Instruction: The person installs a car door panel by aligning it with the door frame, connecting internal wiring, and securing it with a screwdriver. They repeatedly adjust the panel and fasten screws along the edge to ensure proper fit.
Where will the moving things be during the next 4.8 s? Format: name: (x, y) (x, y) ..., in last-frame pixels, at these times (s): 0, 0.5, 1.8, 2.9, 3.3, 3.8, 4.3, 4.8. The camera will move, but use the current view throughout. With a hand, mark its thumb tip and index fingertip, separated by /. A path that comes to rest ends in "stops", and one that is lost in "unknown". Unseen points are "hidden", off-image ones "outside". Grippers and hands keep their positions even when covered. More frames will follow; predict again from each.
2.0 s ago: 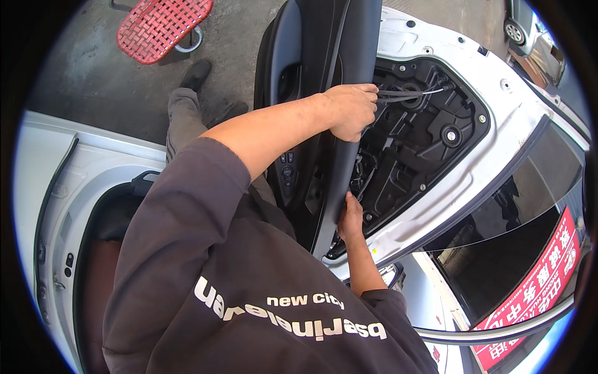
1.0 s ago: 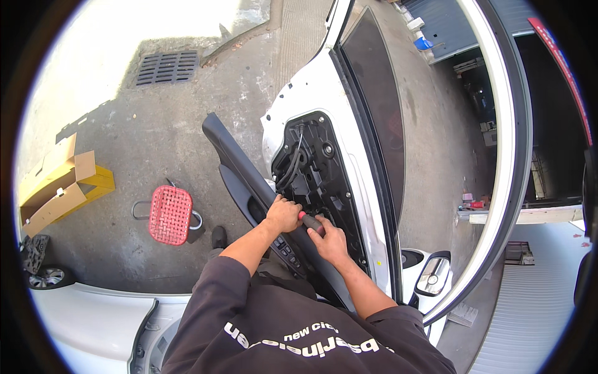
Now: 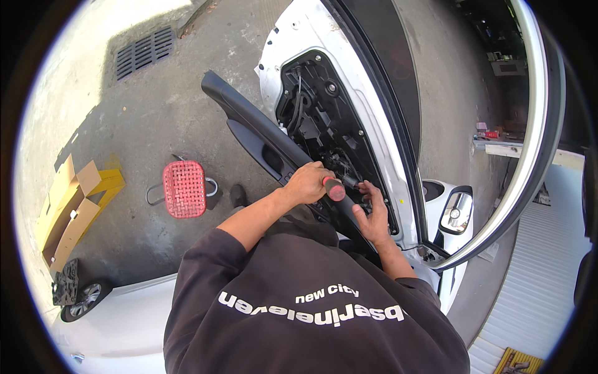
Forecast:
red and grey screwdriver: (333, 188) (340, 217) (292, 201) (399, 79) (401, 81) (377, 59) (365, 52) (373, 54)
tinted window glass: (394, 65) (394, 65) (383, 41) (369, 14) (362, 11) (399, 130) (368, 136) (361, 132)
left hand: (335, 185)/(332, 183) (331, 225)/(338, 204) (300, 212)/(289, 207) (391, 73)/(394, 65) (389, 70)/(394, 63) (378, 54)/(389, 54) (369, 55)/(378, 46) (372, 59)/(383, 52)
right hand: (353, 205)/(366, 181) (332, 223)/(342, 212) (384, 40)/(387, 36) (399, 149)/(409, 160) (400, 149)/(411, 159) (401, 178)/(406, 167) (506, 212)/(492, 206) (424, 147)/(414, 144)

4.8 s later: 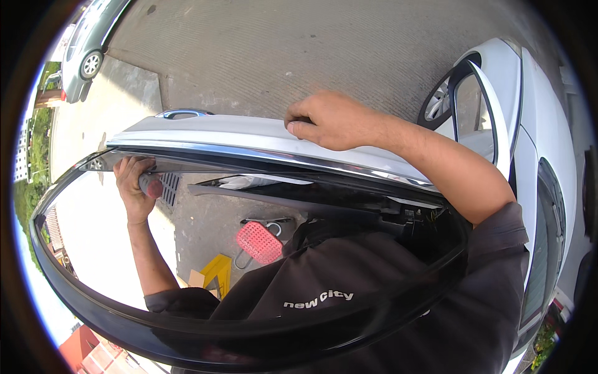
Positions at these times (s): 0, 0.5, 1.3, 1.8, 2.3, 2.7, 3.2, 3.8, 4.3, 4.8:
red and grey screwdriver: (149, 185) (165, 180) (149, 203) (155, 207) (176, 213) (189, 216) (200, 219) (192, 205) hidden hidden
tinted window glass: (252, 168) (190, 164) (177, 162) (188, 159) (197, 158) (186, 142) (175, 124) (170, 121) (142, 138) (208, 135)
left hand: (160, 172)/(153, 162) (162, 174)/(160, 161) (171, 223)/(156, 188) (164, 211)/(155, 199) (200, 182)/(195, 154) (216, 145)/(210, 137) (219, 145)/(218, 141) (227, 147)/(216, 140) (189, 161)/(179, 146) (182, 168)/(171, 144)
right hand: (292, 129)/(293, 126) (284, 179)/(298, 165) (292, 176)/(306, 167) (287, 172)/(306, 164) (288, 167)/(306, 158) (296, 155)/(310, 147) (296, 150)/(318, 139) (302, 149)/(323, 138) (285, 153)/(304, 146) (348, 172)/(361, 162)

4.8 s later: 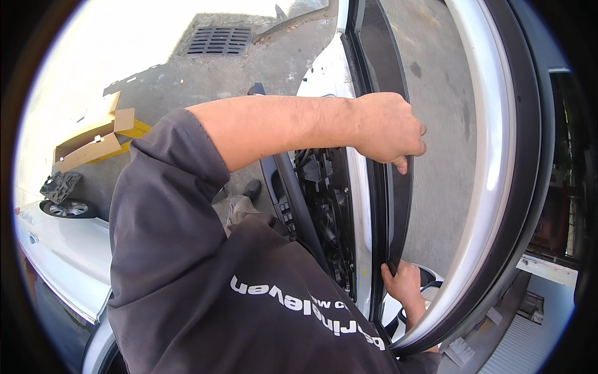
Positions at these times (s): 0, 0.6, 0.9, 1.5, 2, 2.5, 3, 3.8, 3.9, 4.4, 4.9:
red and grey screwdriver: hidden hidden hidden hidden hidden hidden (370, 238) (361, 225) (360, 225) (382, 241) (373, 229)
tinted window glass: (394, 164) (413, 161) (418, 146) (418, 155) (407, 156) (455, 128) (422, 150) (402, 154) (401, 153) (411, 127) (426, 112)
left hand: (401, 172)/(408, 147) (416, 125)/(417, 105) (396, 75)/(399, 53) (399, 63)/(406, 33) (354, 54)/(352, 37) (319, 242)/(320, 239) (389, 271)/(394, 264) (384, 256)/(384, 252) (385, 258)/(385, 253) (400, 272)/(405, 265) (412, 279)/(422, 271)
right hand: (382, 266)/(389, 269) (386, 283)/(391, 284) (390, 284)/(396, 289) (388, 280)/(398, 290) (396, 277)/(404, 287) (402, 279)/(408, 286) (388, 278)/(391, 274) outside/(345, 359) (356, 309)/(370, 286) (409, 153)/(418, 162) (419, 32)/(430, 31)

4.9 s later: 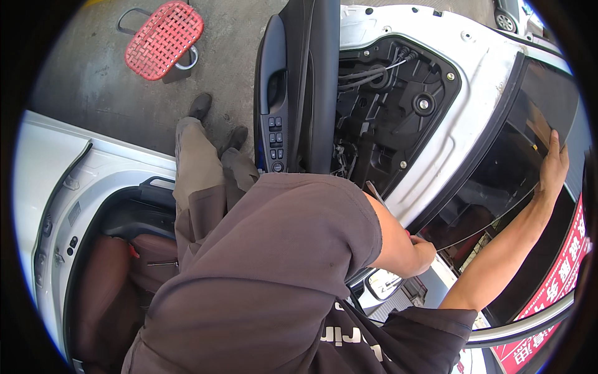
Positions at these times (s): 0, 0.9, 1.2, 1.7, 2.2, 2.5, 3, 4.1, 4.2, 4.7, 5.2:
red and grey screwdriver: (376, 194) (395, 232) (383, 228) (389, 228) (396, 228) (397, 229) (387, 219) (358, 237) (341, 232) (326, 177) (296, 88)
tinted window glass: (509, 164) (508, 164) (504, 163) (504, 163) (506, 164) (508, 166) (496, 161) (512, 164) (511, 167) (515, 181) (512, 178)
left hand: (401, 264)/(409, 258) (397, 261)/(403, 255) (391, 254)/(393, 250) (399, 259)/(400, 253) (404, 260)/(407, 257) (405, 261)/(407, 256) (399, 252)/(402, 247) (387, 268)/(389, 262) (370, 258)/(371, 253) (328, 235)/(328, 232) (289, 16)/(303, 14)
right hand: (555, 128)/(553, 125) (553, 117)/(549, 117) (548, 115)/(540, 108) (547, 111)/(547, 112) (549, 111)/(545, 114) (549, 110)/(542, 114) (520, 147)/(521, 145) (438, 224)/(441, 220) (448, 225)/(443, 232) (445, 229)/(446, 226) (440, 232)/(442, 229)

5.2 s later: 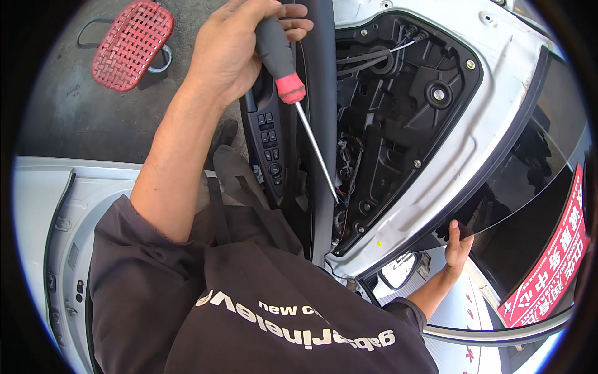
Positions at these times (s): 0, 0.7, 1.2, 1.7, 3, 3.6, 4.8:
red and grey screwdriver: (290, 88) (272, 58) (293, 75) (333, 100) hidden hidden (331, 198)
tinted window glass: (523, 168) (521, 137) (510, 149) (523, 172) (520, 190) (523, 186) (480, 207)
left hand: outside (238, 45)/(238, 53) (261, 71)/(254, 68) (328, 119)/(331, 95) (340, 94)/(354, 87) (339, 95)/(353, 85) (318, 200)/(339, 188)
right hand: (452, 224)/(453, 220) (443, 219)/(443, 225) (447, 216)/(446, 229) (457, 222)/(459, 220) (467, 222)/(459, 235) (465, 225)/(455, 231) (465, 211)/(463, 206)

